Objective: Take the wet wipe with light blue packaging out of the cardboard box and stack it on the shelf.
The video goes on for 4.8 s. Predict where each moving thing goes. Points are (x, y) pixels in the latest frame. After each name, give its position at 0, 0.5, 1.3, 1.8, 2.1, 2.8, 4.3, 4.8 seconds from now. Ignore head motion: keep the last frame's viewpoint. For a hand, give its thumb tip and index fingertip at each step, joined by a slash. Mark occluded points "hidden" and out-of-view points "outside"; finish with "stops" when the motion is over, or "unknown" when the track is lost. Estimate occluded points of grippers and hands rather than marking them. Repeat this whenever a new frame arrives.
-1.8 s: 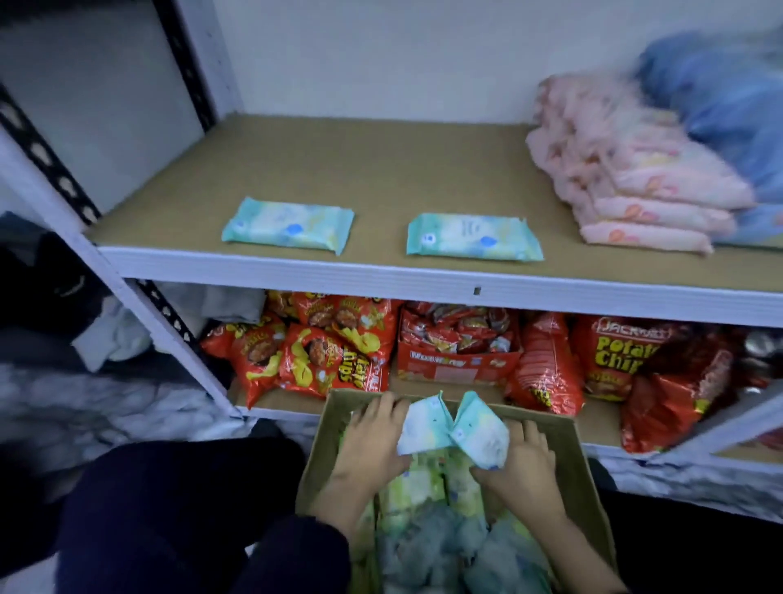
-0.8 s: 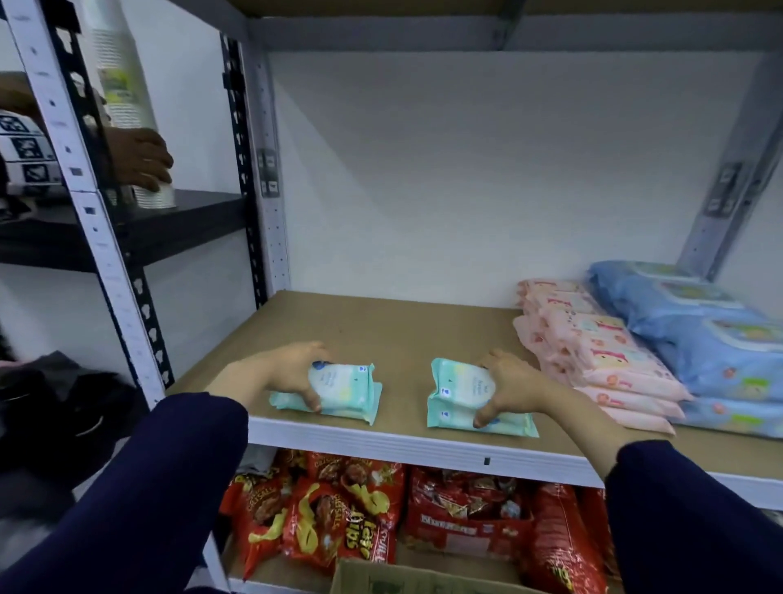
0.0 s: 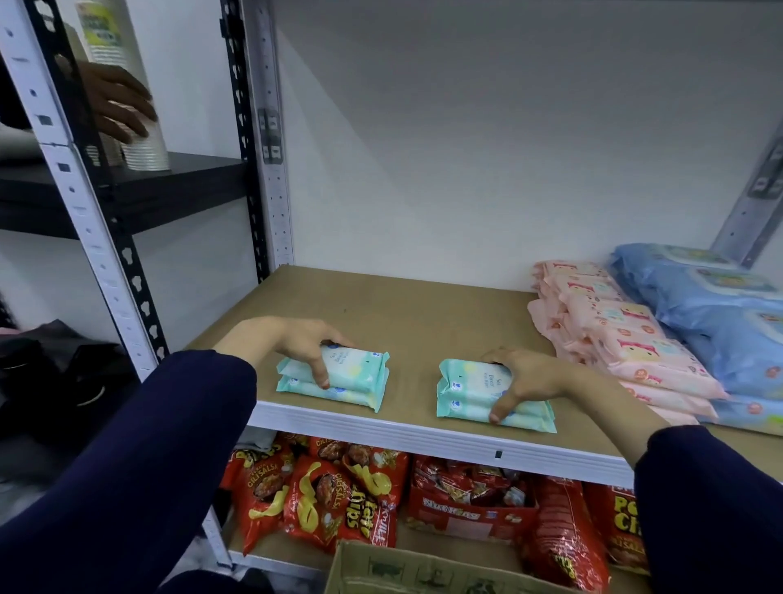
light blue wet wipe pack: (483, 386) (493, 398) stops
light blue wet wipe pack: hidden hidden hidden outside outside outside (400, 541) (356, 338)
light blue wet wipe pack: hidden hidden hidden outside outside outside (493, 562) (484, 367)
left hand: (328, 384)/(355, 349) (372, 371)/(386, 340) outside outside outside outside (391, 585)/(379, 521) (350, 379)/(343, 304)
right hand: (484, 419)/(474, 365) (494, 403)/(485, 366) outside outside outside outside outside/(507, 538) (494, 409)/(499, 350)

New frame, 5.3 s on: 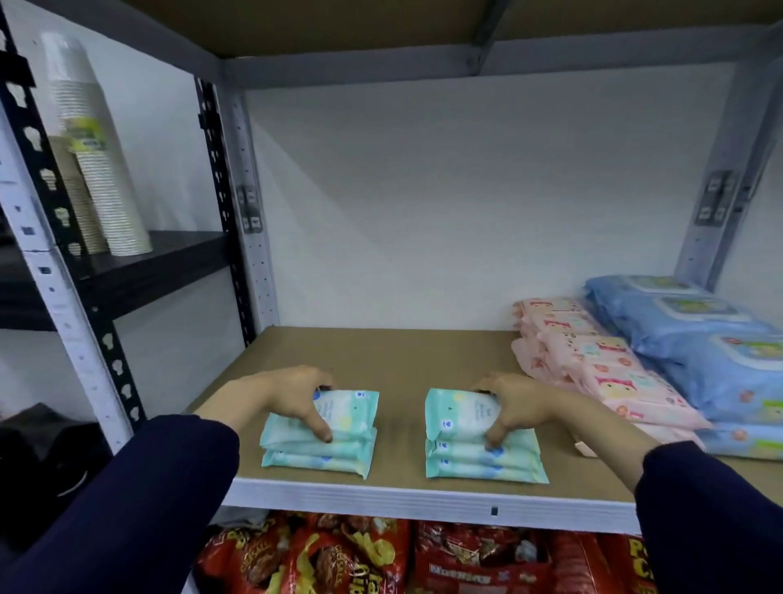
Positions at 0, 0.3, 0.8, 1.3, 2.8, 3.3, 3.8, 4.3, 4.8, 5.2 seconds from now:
light blue wet wipe pack: (486, 472) (486, 472) (486, 472) (486, 472) (479, 469) (481, 440) (489, 400) (493, 393) stops
light blue wet wipe pack: (483, 454) (483, 454) (483, 454) (483, 454) (481, 453) (482, 425) (490, 388) (494, 383) stops
light blue wet wipe pack: (471, 416) (471, 425) (472, 426) (474, 427) (479, 425) (481, 400) (490, 368) (493, 362) stops
left hand: (333, 438)/(335, 407) (327, 436)/(342, 409) (327, 437)/(343, 409) (328, 433)/(345, 406) (454, 467)/(450, 414) (455, 437)/(452, 390) (467, 393)/(463, 358) (471, 387)/(470, 355) (472, 387)/(472, 355) (468, 379)/(466, 348)
right hand: (485, 448)/(470, 405) (482, 453)/(466, 414) (482, 455)/(460, 412) (478, 452)/(456, 410) (505, 477)/(495, 432) (509, 439)/(491, 400) (517, 402)/(505, 366) (522, 396)/(511, 362) (520, 389)/(511, 357) (521, 382)/(516, 355)

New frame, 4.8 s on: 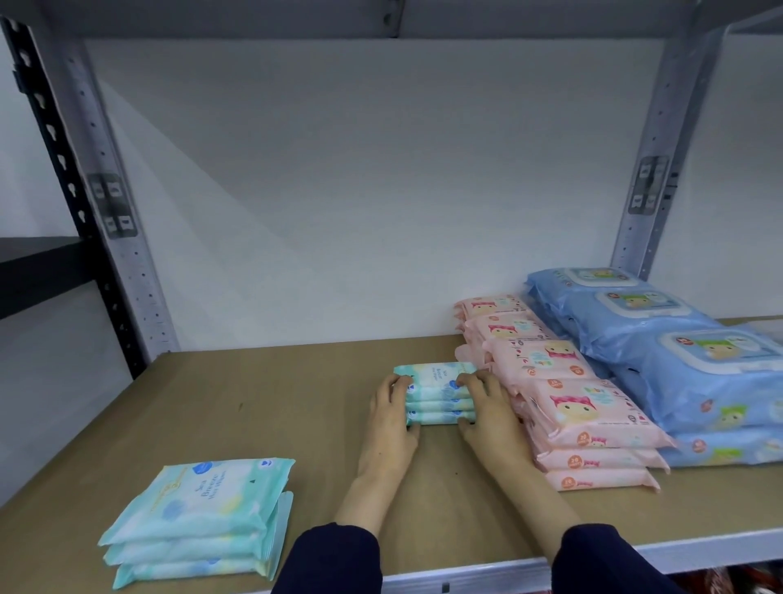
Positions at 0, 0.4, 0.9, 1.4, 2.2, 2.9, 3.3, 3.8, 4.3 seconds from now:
light blue wet wipe pack: (196, 568) (196, 568) (196, 568) (196, 568) (193, 572) (420, 520) (458, 503) stops
light blue wet wipe pack: (192, 547) (192, 547) (192, 547) (192, 547) (202, 537) (420, 495) (457, 480) stops
light blue wet wipe pack: (199, 502) (199, 502) (199, 502) (199, 502) (204, 500) (419, 460) (455, 446) stops
left hand: (413, 414)/(411, 375) (407, 408)/(403, 369) (410, 509)/(405, 460) outside/(126, 545) (147, 563)/(127, 503) (376, 503)/(353, 450) (419, 489)/(394, 440) (420, 498)/(399, 447) (421, 496)/(395, 445)
right hand: (468, 412)/(455, 373) (468, 406)/(460, 372) (454, 497)/(448, 452) (268, 573)/(294, 506) (239, 553)/(257, 471) (458, 516)/(469, 451) (501, 497)/(508, 432) (492, 498)/(509, 429) (494, 503)/(499, 435)

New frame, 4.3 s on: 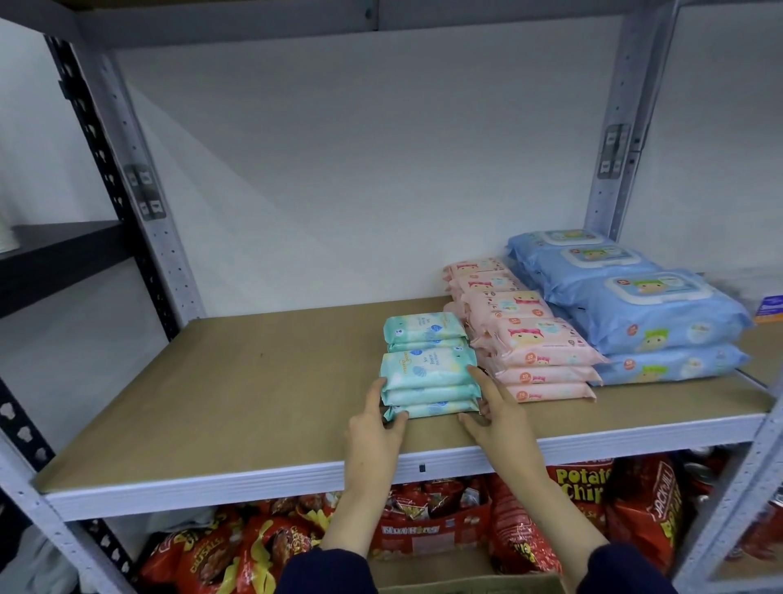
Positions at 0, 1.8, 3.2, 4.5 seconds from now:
light blue wet wipe pack: (431, 409) (415, 325) stops
light blue wet wipe pack: (431, 393) (413, 314) stops
light blue wet wipe pack: (428, 367) (414, 298) stops
light blue wet wipe pack: (423, 327) (409, 283) stops
left hand: (403, 406)/(384, 370) (396, 323)/(390, 305) (391, 464)/(389, 447) outside
right hand: (461, 411)/(467, 360) (445, 311)/(445, 301) (442, 433)/(453, 421) outside

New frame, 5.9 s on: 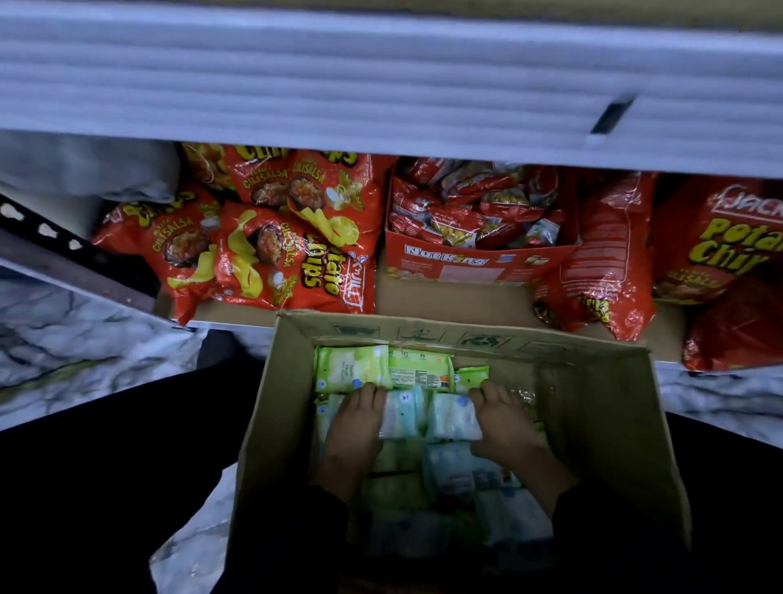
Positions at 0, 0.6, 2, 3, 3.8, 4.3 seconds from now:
light blue wet wipe pack: (398, 414) (411, 341) outside outside stops
light blue wet wipe pack: (455, 416) (591, 375) outside outside stops
light blue wet wipe pack: hidden hidden hidden hidden (431, 534) (389, 424)
light blue wet wipe pack: hidden hidden hidden outside (458, 471) (471, 424)
left hand: (376, 421)/(384, 375) (373, 442)/(406, 325) outside (556, 490)/(572, 353) (407, 526)/(403, 503) (361, 438)/(369, 414)
right hand: (473, 435)/(465, 387) (602, 464)/(643, 380) outside (683, 482)/(638, 361) (487, 463)/(473, 420) (476, 444)/(479, 420)

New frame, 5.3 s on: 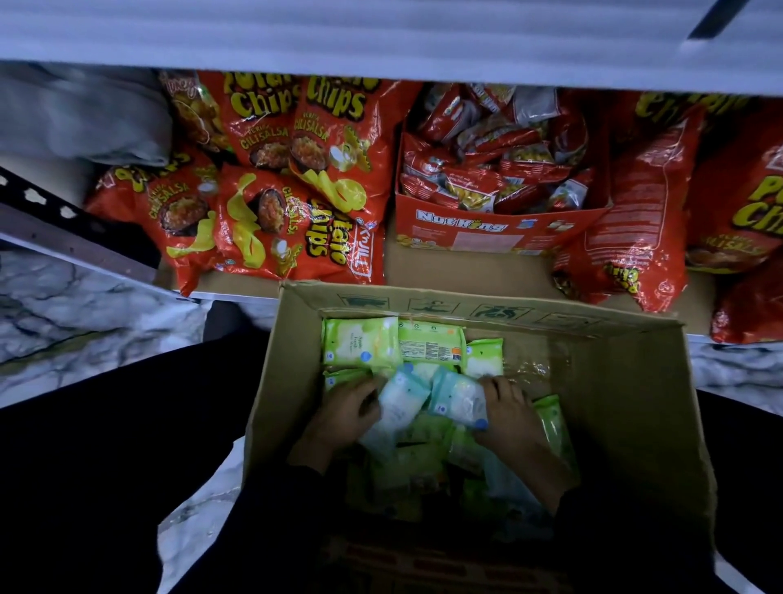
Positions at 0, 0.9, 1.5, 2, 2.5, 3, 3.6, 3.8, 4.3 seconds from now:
light blue wet wipe pack: (396, 407) (415, 389) (253, 189) hidden outside outside outside outside outside
light blue wet wipe pack: (460, 399) (498, 396) hidden hidden hidden hidden hidden hidden hidden
left hand: (383, 405)/(379, 372) (395, 411)/(390, 349) unknown
right hand: (474, 428)/(481, 375) (499, 427)/(520, 371) unknown

